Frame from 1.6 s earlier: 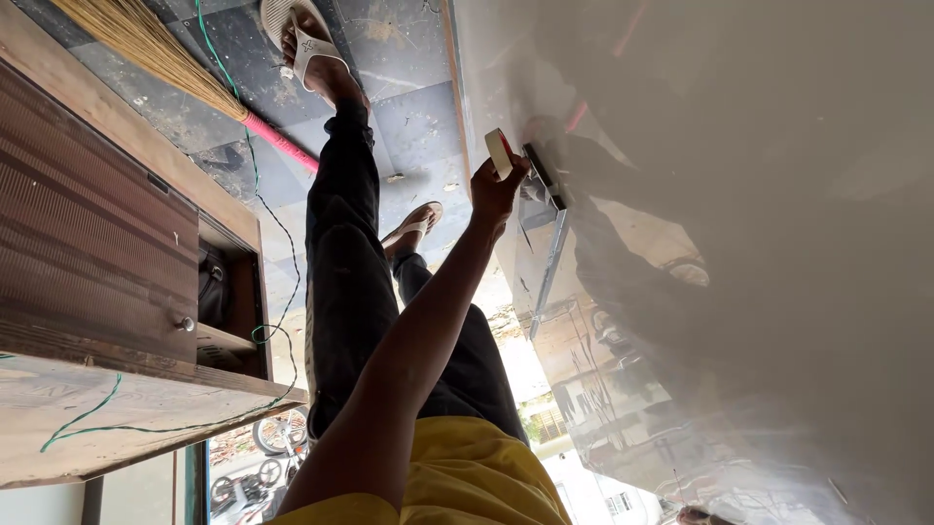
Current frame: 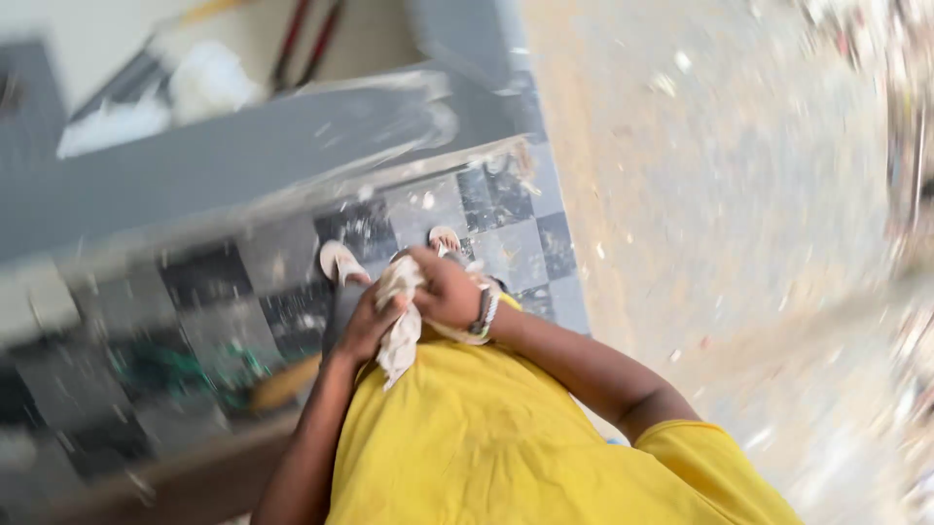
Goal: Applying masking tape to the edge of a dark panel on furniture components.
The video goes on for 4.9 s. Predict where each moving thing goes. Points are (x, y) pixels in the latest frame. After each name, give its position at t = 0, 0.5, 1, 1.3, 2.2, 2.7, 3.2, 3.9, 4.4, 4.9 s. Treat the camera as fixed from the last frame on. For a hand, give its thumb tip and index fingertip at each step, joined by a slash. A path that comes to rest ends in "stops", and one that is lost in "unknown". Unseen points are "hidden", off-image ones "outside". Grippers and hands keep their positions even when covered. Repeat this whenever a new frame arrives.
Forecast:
roll of masking tape: hidden hidden (292, 60) (228, 32) (233, 58) (243, 55) (261, 62) (281, 95) hidden hidden
crumpled white rag: (398, 314) (373, 225) (345, 124) (288, 84) (294, 89) (298, 76) (311, 79) (327, 110) hidden hidden
right hand: (406, 292)/(391, 266) (494, 205)/(481, 197) (433, 155)/(422, 158) (388, 164)/(384, 169) (343, 192)/(331, 191) (309, 146)/(309, 162) (340, 136)/(335, 160) (346, 135)/(348, 153) (289, 120)/(294, 135) (298, 127)/(297, 154)

